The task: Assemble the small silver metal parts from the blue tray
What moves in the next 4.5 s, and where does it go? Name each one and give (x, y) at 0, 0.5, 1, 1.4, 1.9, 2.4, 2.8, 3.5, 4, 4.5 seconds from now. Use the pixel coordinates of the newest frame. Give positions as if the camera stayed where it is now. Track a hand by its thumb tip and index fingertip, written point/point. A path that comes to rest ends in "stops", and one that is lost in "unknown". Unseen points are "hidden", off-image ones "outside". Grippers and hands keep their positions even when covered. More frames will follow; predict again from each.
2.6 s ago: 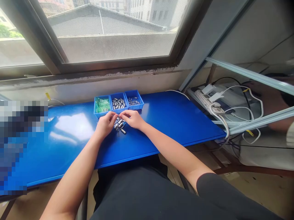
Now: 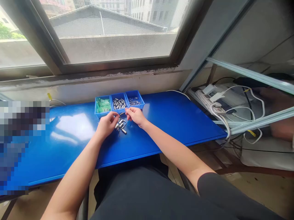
right hand: (124, 108)/(126, 115) (129, 106)/(131, 112) (127, 109)/(126, 111) (124, 121)/(122, 119) (125, 120)/(122, 119) (123, 116)/(121, 115) stops

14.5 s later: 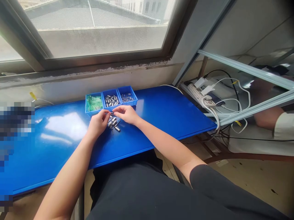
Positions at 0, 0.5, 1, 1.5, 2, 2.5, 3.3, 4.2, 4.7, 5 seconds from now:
right hand: (114, 114)/(112, 112) (114, 114)/(112, 112) (115, 114)/(113, 112) (115, 113)/(114, 112) (115, 113)/(115, 112) (115, 113)/(114, 112) (114, 114)/(115, 112) (117, 115)/(115, 115) (118, 120)/(115, 118) (116, 121)/(115, 119)

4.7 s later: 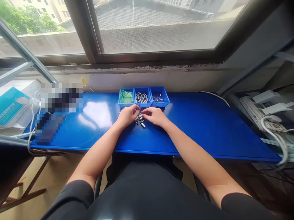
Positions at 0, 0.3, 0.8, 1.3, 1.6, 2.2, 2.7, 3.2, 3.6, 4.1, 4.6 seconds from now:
small silver metal sleeve: hidden hidden hidden hidden hidden (143, 115) (143, 110) stops
right hand: (143, 116)/(140, 113) (141, 117)/(140, 114) (145, 116)/(140, 113) (145, 116)/(139, 113) (144, 116)/(140, 113) (143, 118)/(139, 112) (144, 113)/(142, 107) (142, 111)/(143, 107) stops

